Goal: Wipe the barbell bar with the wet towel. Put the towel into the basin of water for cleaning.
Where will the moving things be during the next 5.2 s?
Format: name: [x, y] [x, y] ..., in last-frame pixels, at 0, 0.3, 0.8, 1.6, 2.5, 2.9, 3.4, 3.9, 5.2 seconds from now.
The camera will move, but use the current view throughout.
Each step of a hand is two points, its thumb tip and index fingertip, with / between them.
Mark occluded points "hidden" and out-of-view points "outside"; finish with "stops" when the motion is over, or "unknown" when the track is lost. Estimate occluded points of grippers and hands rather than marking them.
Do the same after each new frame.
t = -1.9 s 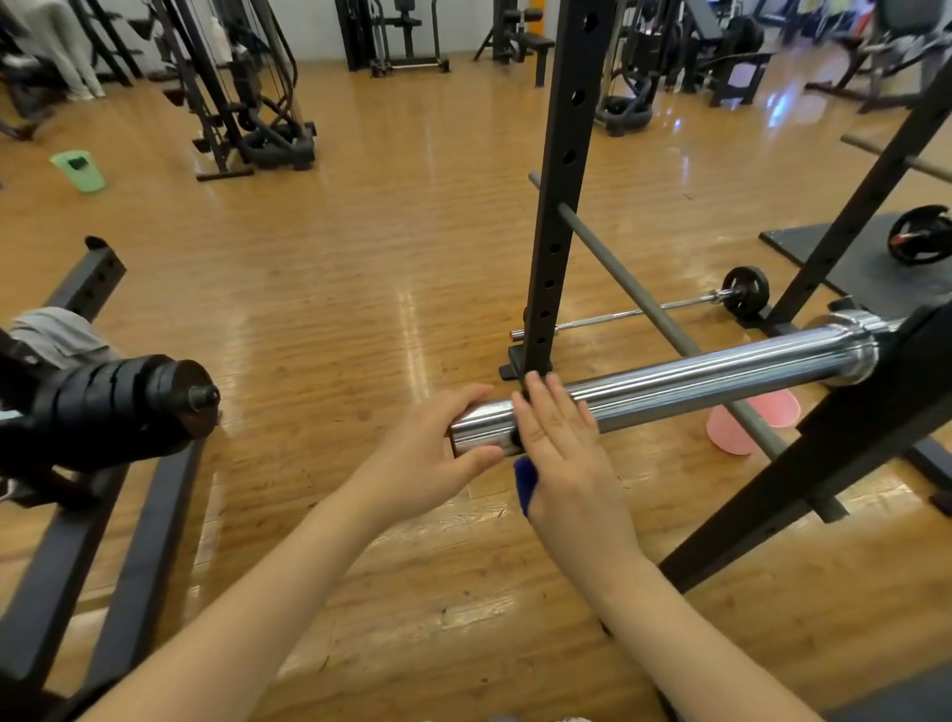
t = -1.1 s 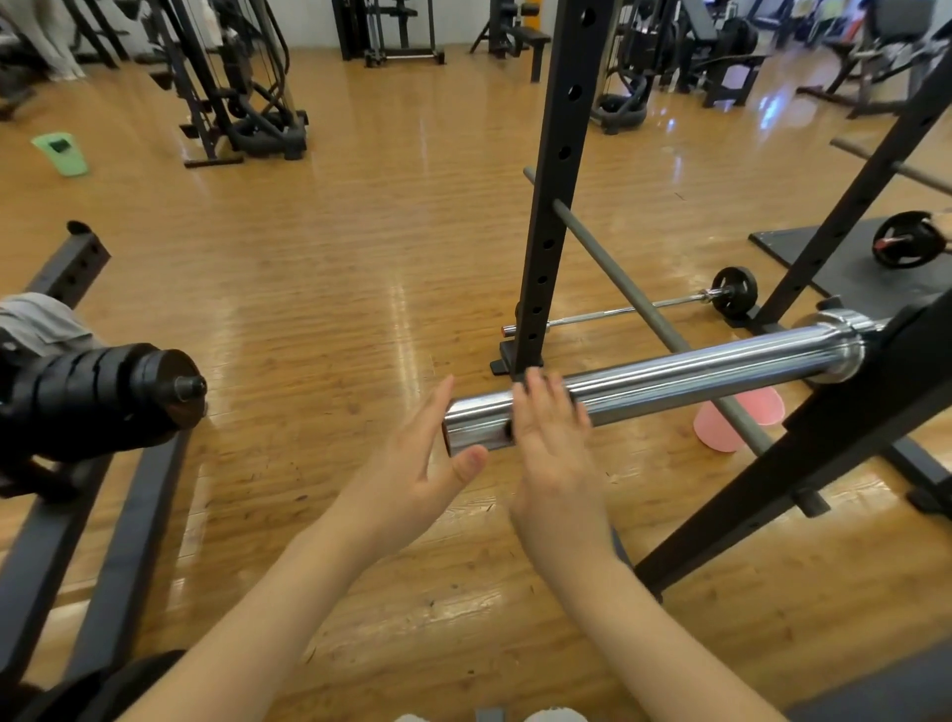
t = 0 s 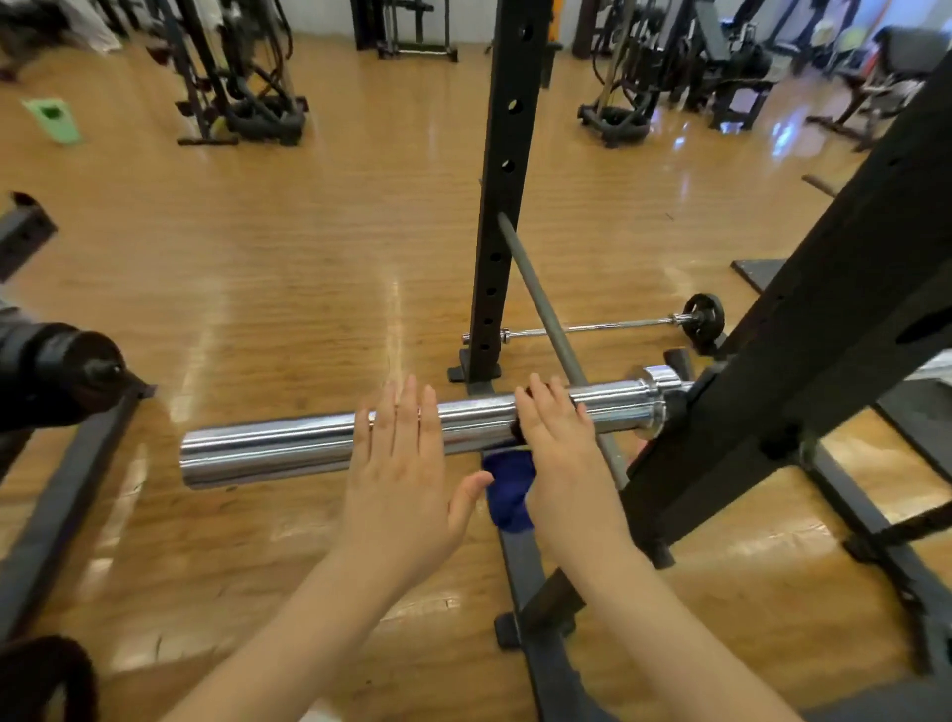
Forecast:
blue and black towel: [510, 479] [584, 468] [580, 447] [624, 488] [870, 520] [838, 481] [716, 485] [656, 450] [590, 330]
left hand: [475, 449]/[409, 401] [498, 458]/[431, 396] [564, 445]/[510, 391] [598, 521]/[550, 451] [875, 528]/[829, 484] [831, 489]/[804, 453] [711, 478]/[699, 451] [648, 456]/[639, 433] [581, 327]/[575, 311]
right hand: [538, 471]/[519, 380] [530, 476]/[521, 397] [598, 454]/[584, 378] [663, 495]/[614, 429] [904, 533]/[867, 531] [857, 479]/[831, 453] [728, 485]/[718, 463] [665, 449]/[653, 431] [598, 331]/[589, 321]

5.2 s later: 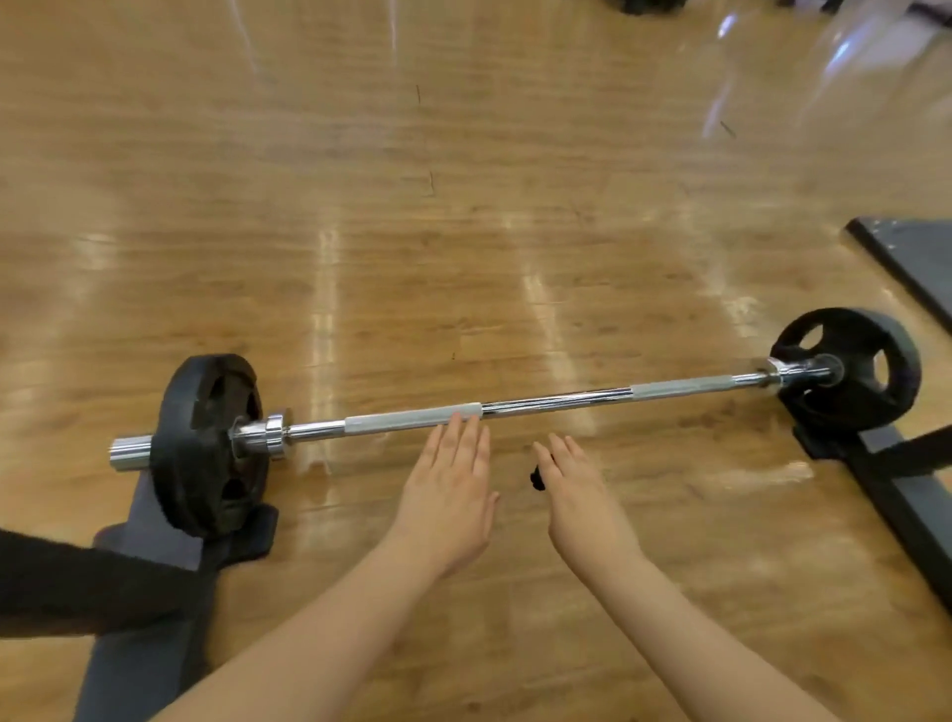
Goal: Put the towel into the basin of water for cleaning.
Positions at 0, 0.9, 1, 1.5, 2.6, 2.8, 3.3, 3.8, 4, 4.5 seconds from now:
blue and black towel: [537, 478] [488, 410] [492, 419] [491, 410] [509, 409] [507, 421] [489, 413] [505, 420] [536, 410] [496, 410]
left hand: [502, 479]/[485, 410] [454, 454]/[440, 397] [456, 445]/[439, 398] [457, 442]/[441, 397] [456, 426]/[443, 388] [458, 430]/[441, 394] [458, 428]/[440, 396] [457, 428]/[441, 388] [458, 427]/[441, 387] [460, 432]/[437, 412]
right hand: [568, 489]/[540, 436] [502, 414]/[485, 383] [499, 406]/[484, 376] [505, 415]/[491, 389] [512, 416]/[496, 391] [519, 413]/[507, 386] [500, 410]/[486, 390] [516, 406]/[505, 389] [511, 402]/[498, 388] [515, 412]/[497, 391]

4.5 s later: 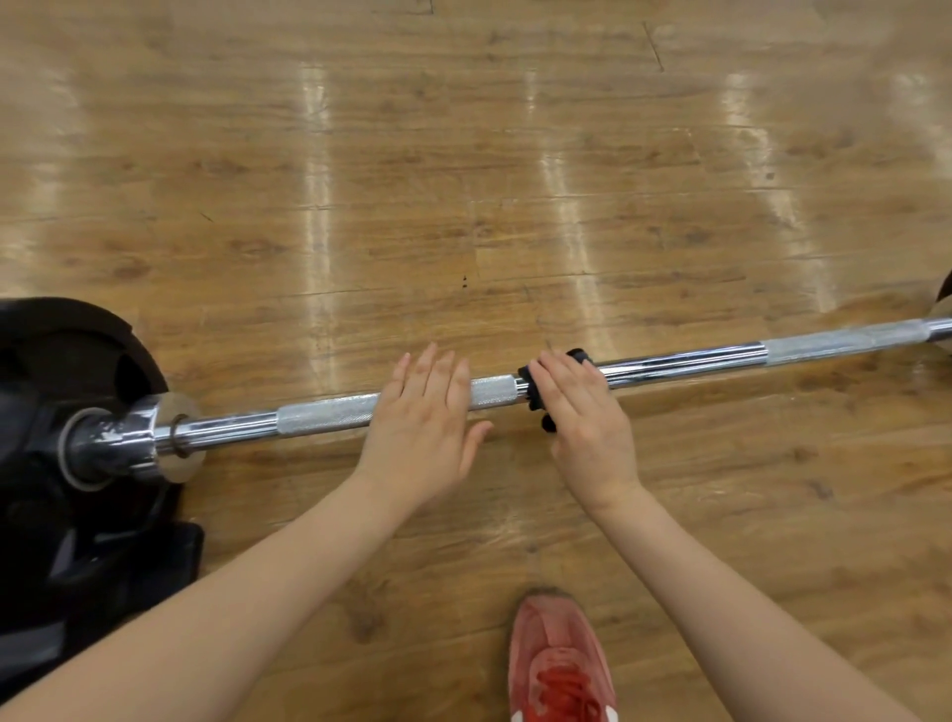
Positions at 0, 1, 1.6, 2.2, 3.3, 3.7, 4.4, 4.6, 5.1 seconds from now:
blue and black towel: [541, 387] [636, 389] [549, 407] [561, 409] [606, 411] [613, 416] [589, 395] [580, 406] [592, 397]
left hand: [482, 426]/[443, 385] [490, 428]/[454, 371] [494, 432]/[458, 360] [496, 431]/[462, 355] [497, 430]/[461, 353] [497, 429]/[460, 354] [498, 433]/[460, 359] [498, 432]/[461, 357] [489, 387]/[480, 367]
right hand: [573, 393]/[543, 355] [607, 397]/[581, 353] [571, 391]/[545, 354] [578, 390]/[560, 352] [553, 399]/[534, 355] [556, 402]/[541, 354] [603, 402]/[592, 347] [539, 407]/[521, 359] [612, 400]/[598, 348]

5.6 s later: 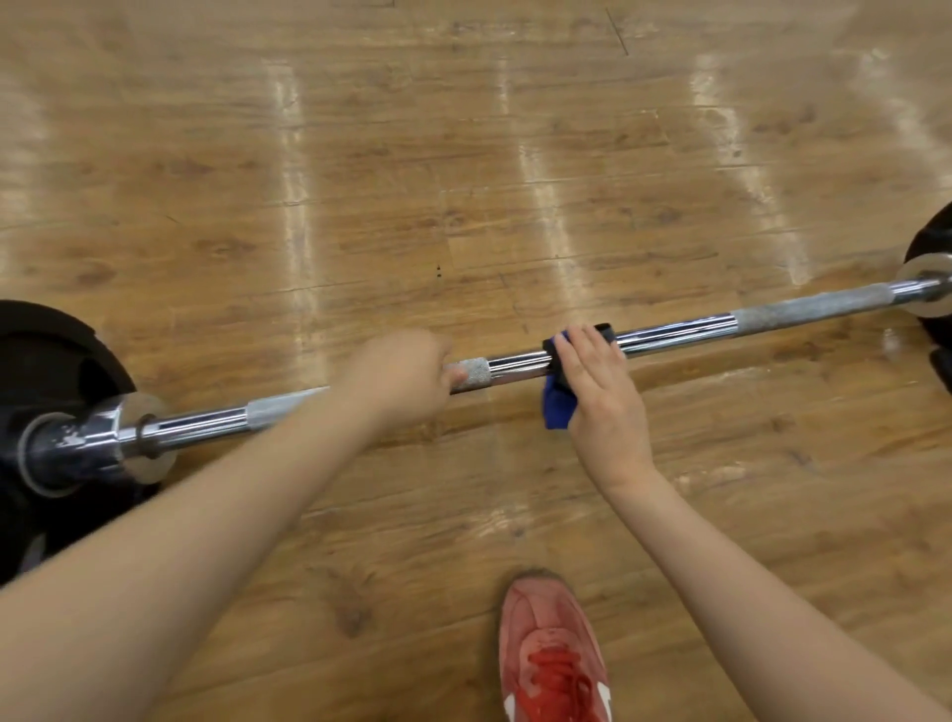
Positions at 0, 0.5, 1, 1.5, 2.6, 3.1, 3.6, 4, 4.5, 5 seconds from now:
blue and black towel: [562, 381] [579, 358] [654, 373] [660, 384] [538, 380] [495, 401] [548, 384] [569, 381] [585, 369] [569, 389]
left hand: [457, 365]/[444, 377] [466, 426]/[432, 367] [462, 422]/[432, 360] [461, 417]/[432, 356] [456, 408]/[440, 368] [458, 372]/[461, 382] [461, 410]/[427, 368] [460, 408]/[422, 367] [472, 417]/[427, 356] [489, 423]/[444, 361]
right hand: [576, 381]/[558, 330] [595, 383]/[579, 329] [627, 385]/[610, 326] [619, 386]/[604, 328] [553, 389]/[527, 341] [519, 399]/[492, 352] [574, 387]/[556, 335] [585, 384]/[567, 335] [603, 381]/[591, 325] [545, 395]/[526, 344]

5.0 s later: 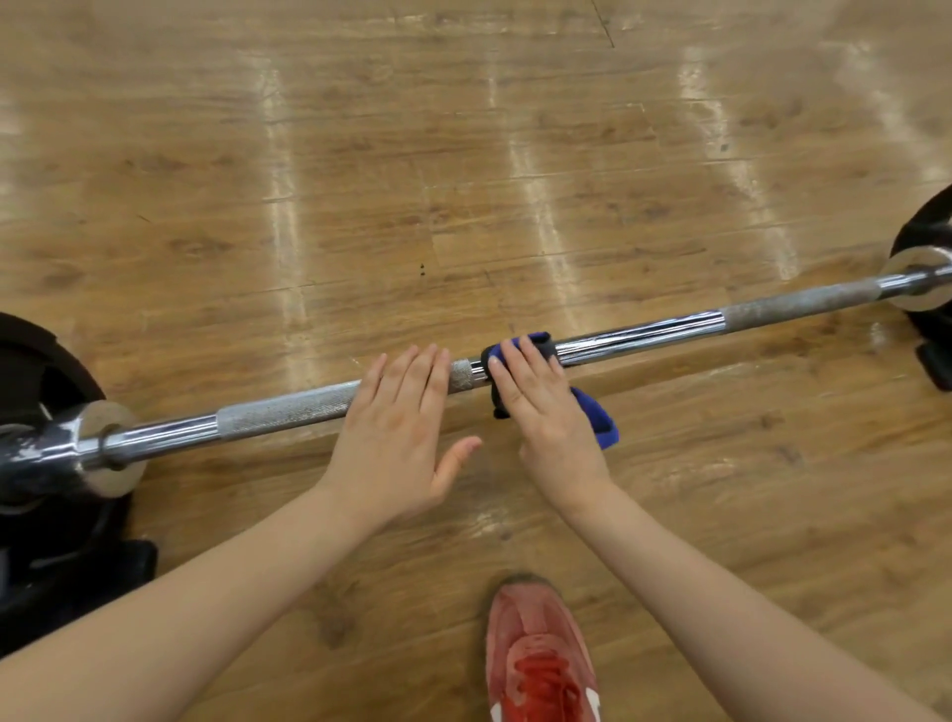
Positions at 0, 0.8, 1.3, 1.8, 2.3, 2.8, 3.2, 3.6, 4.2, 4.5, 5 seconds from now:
blue and black towel: [553, 390] [665, 369] [636, 377] [622, 366] [494, 377] [510, 390] [607, 384] [713, 376] [668, 375] [685, 344] [577, 352]
left hand: [471, 427]/[425, 363] [466, 428]/[421, 364] [453, 423]/[421, 362] [416, 404]/[426, 363] [438, 386]/[450, 387] [485, 388]/[437, 337] [477, 393]/[428, 361] [474, 394]/[425, 356] [476, 395]/[427, 341] stops
right hand: [529, 397]/[509, 344] [639, 383]/[621, 320] [606, 386]/[588, 323] [610, 385]/[589, 322] [522, 396]/[492, 350] [525, 390]/[509, 346] [568, 389]/[545, 332] [655, 375]/[638, 315] [624, 382]/[597, 325] [695, 367]/[693, 308] [591, 377]/[575, 323]

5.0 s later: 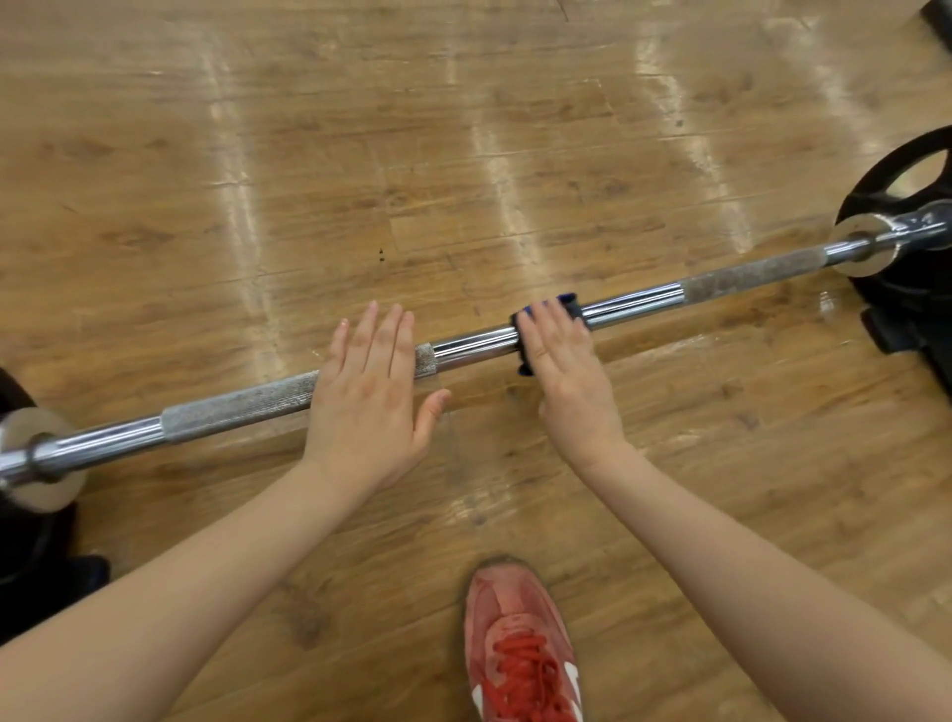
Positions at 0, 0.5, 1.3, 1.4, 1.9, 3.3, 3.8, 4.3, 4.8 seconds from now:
blue and black towel: [541, 330] [569, 344] [610, 353] [576, 370] [665, 354] [550, 331] [556, 344] [558, 351] [465, 359]
left hand: [440, 381]/[390, 325] [425, 363]/[408, 353] [440, 392]/[403, 334] [452, 400]/[405, 334] [454, 397]/[402, 329] [448, 391]/[402, 328] [445, 394]/[403, 327] [429, 385]/[405, 339] [424, 354]/[424, 360]
right hand: [556, 355]/[538, 302] [567, 363]/[544, 301] [580, 360]/[566, 299] [518, 367]/[502, 312] [618, 351]/[599, 292] [551, 363]/[530, 309] [560, 353]/[543, 303] [581, 340]/[566, 300] [491, 368]/[463, 327]

